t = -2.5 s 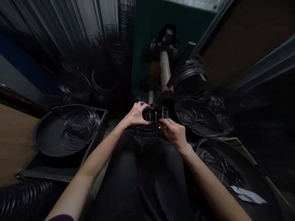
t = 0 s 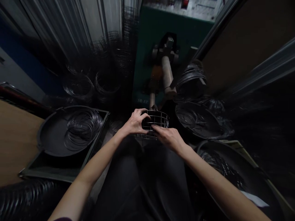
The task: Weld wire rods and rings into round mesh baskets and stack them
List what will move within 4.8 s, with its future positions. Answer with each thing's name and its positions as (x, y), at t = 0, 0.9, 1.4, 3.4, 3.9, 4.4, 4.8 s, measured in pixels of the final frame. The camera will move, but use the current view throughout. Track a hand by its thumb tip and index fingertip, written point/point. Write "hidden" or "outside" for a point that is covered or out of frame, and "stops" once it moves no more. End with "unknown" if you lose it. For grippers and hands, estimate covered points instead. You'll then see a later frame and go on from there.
round wire mesh basket: (153, 124) (154, 121) (152, 116) outside outside hidden hidden
left hand: (147, 132)/(149, 120) (151, 125)/(153, 111) (151, 116)/(152, 102) outside outside (96, 176)/(97, 166) (139, 148)/(138, 144)
right hand: (155, 132)/(150, 125) (160, 125)/(156, 120) (163, 114)/(162, 114) unknown

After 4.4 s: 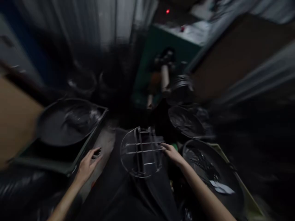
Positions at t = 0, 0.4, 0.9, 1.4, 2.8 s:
thin wire ring: hidden hidden hidden (185, 112) (150, 147)
left hand: (101, 157)/(101, 150) (141, 137)/(139, 134) (142, 130)/(140, 128) (135, 125)/(135, 123) (144, 142)/(136, 130)

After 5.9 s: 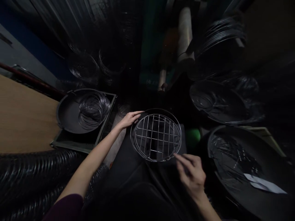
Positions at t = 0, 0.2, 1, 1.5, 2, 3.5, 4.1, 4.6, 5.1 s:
round wire mesh basket: (156, 137) (157, 137) (158, 137) (161, 136) (157, 139) (157, 136) (184, 132) (179, 129) (166, 130)
left hand: (142, 116)/(145, 113) (146, 118)/(149, 115) (146, 119)/(149, 115) (146, 121)/(148, 117) (143, 117)/(144, 114) (148, 118)/(146, 110) (162, 118)/(160, 96) (156, 134)/(163, 114) (155, 139)/(158, 116)
right hand: (178, 160)/(175, 154) (190, 150)/(186, 145) (176, 147)/(178, 139) (171, 160)/(176, 151) (168, 160)/(174, 151) (169, 159)/(180, 146) (214, 150)/(215, 150) (224, 150)/(225, 150) unknown

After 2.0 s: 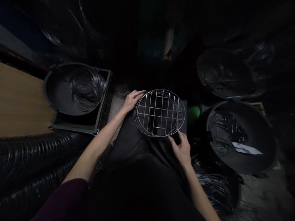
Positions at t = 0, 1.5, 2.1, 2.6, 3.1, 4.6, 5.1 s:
round wire mesh basket: (160, 113) (161, 109) (197, 100) (187, 100) (171, 102) (174, 62) (174, 57)
short wire rods: hidden hidden hidden hidden hidden (173, 67) (175, 60)
left hand: (144, 90)/(145, 87) (150, 91)/(147, 81) (169, 88)/(166, 60) (159, 108)/(168, 84) (158, 113)/(162, 88) (158, 79)/(169, 50) (160, 74)/(167, 48)
right hand: (171, 132)/(176, 124) (172, 131)/(183, 118) (211, 121)/(212, 121) (222, 120)/(222, 120) unknown

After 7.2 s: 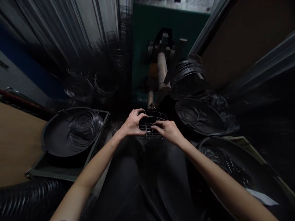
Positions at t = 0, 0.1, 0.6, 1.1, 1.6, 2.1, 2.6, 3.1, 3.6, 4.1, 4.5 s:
round wire mesh basket: (151, 124) (152, 123) (153, 120) (151, 119) (149, 112) (151, 107) (150, 106) (151, 124) (153, 131) (153, 125) (154, 119)
short wire rods: hidden hidden hidden hidden hidden hidden hidden (216, 160) (158, 135) (155, 127) (155, 118)
left hand: (146, 132)/(148, 117) (148, 131)/(149, 117) (151, 127)/(151, 112) (151, 122)/(149, 107) (151, 111)/(148, 98) (142, 118)/(135, 98) (138, 120)/(132, 99) (142, 133)/(135, 111) (149, 138)/(153, 123) (148, 134)/(151, 119) (149, 125)/(151, 110)
right hand: (151, 128)/(151, 127) (153, 129)/(151, 124) (157, 126)/(153, 121) (159, 121)/(155, 118) (158, 109)/(158, 109) (227, 153)/(226, 154) (212, 164)/(215, 165) (205, 158)/(206, 159) (159, 137)/(157, 136) (156, 132)/(153, 128) (157, 123)/(155, 119)

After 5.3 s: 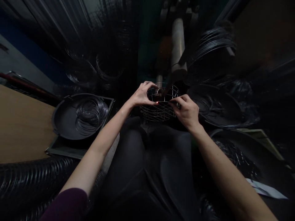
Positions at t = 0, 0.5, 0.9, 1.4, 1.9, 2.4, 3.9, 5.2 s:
round wire mesh basket: (159, 104) (156, 98) (156, 97) (153, 116) (159, 112) (160, 107) (155, 98) (155, 108)
left hand: (156, 104)/(156, 88) (148, 106)/(142, 80) (145, 110)/(136, 86) (144, 122)/(151, 105) (149, 119)/(157, 104) (151, 112)/(158, 97) (148, 99)/(149, 74) (141, 119)/(134, 93)
right hand: (170, 101)/(170, 101) (194, 112)/(183, 113) (175, 147)/(173, 147) (153, 118)/(154, 118) (162, 119)/(159, 114) (164, 112)/(161, 107) (185, 101)/(186, 99) unknown

